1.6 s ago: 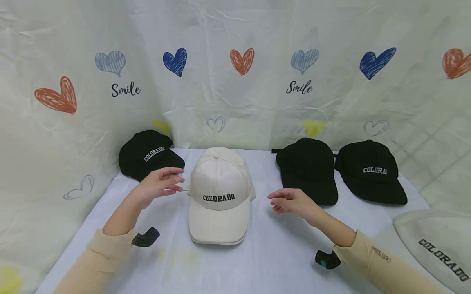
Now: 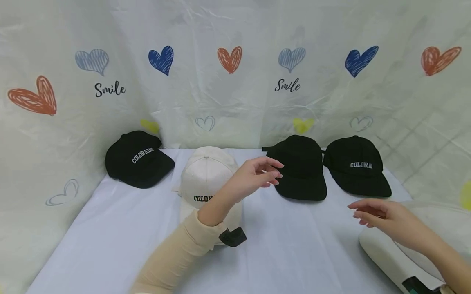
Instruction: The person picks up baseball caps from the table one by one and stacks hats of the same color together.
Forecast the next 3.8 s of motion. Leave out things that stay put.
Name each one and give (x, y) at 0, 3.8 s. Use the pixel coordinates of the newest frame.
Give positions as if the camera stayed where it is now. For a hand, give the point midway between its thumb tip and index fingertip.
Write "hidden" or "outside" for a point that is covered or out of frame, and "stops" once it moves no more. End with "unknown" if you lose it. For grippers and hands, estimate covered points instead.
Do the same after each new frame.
left hand: (287, 172) (380, 237)

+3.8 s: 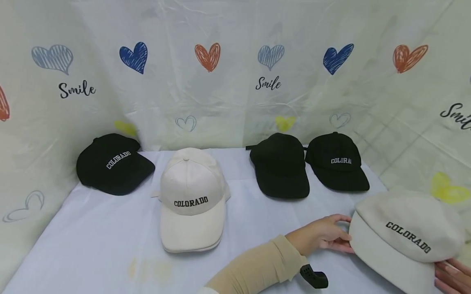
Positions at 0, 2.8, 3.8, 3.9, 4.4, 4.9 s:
white COLORADO baseball cap: (406, 239) (373, 193) (333, 179) (331, 178) (315, 172) (298, 166)
left hand: (361, 231) (333, 195) (298, 185) (295, 184) (280, 179) (265, 174)

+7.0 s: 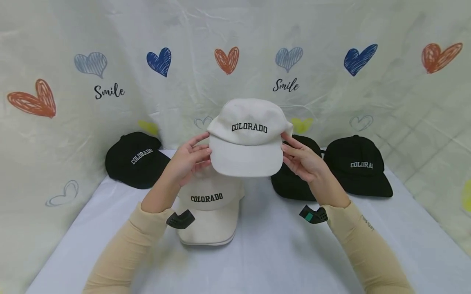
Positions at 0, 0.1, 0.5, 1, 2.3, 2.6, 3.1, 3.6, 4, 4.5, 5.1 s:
white COLORADO baseball cap: (249, 136) (244, 135) (226, 136) (211, 141) (205, 156) (204, 161) (204, 166) (203, 175) (203, 181) (203, 182) (206, 190)
left hand: (216, 142) (211, 140) (197, 139) (188, 145) (182, 160) (181, 165) (181, 171) (179, 182) (180, 189) (181, 189) (185, 196)
right hand: (288, 140) (284, 139) (266, 139) (251, 144) (244, 160) (244, 165) (245, 172) (245, 181) (245, 189) (245, 192) (245, 203)

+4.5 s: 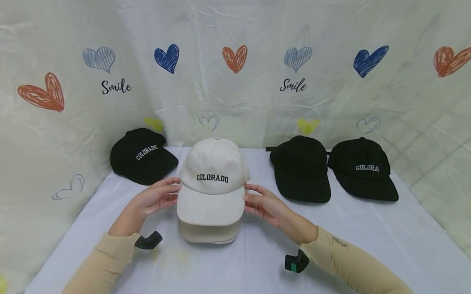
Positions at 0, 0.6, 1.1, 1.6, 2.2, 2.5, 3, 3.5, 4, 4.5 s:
white COLORADO baseball cap: (212, 181) (214, 190) (212, 193) stops
left hand: (186, 187) (190, 194) (191, 198) (190, 200) (189, 202) (186, 199) (185, 170) (231, 162) (273, 171) (284, 168)
right hand: (250, 192) (250, 203) (248, 208) (248, 212) (248, 213) (257, 209) (276, 201) (296, 184) (311, 171) (327, 167)

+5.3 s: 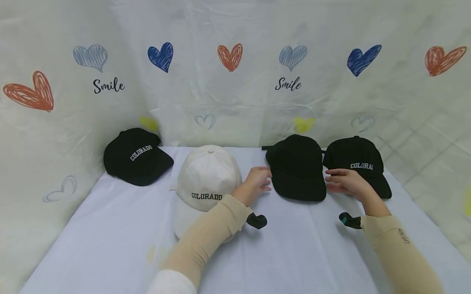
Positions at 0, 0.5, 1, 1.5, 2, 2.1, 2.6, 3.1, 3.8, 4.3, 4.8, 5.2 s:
plain black baseball cap: (297, 167) (297, 167) (297, 168) (297, 168) (296, 170) (296, 172) (297, 179) (298, 187) (299, 195) stops
left hand: (278, 172) (279, 175) (281, 179) (281, 178) (278, 181) (276, 183) (276, 188) (276, 193) (277, 202) (278, 204) stops
right hand: (334, 176) (332, 176) (329, 177) (331, 176) (331, 176) (331, 178) (332, 186) (334, 194) (337, 203) stops

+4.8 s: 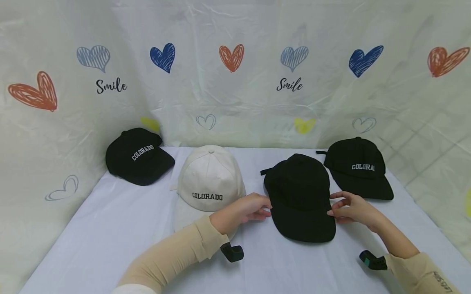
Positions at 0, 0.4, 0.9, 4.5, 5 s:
left hand: (279, 207) (279, 206) (279, 205) (360, 189) (358, 187)

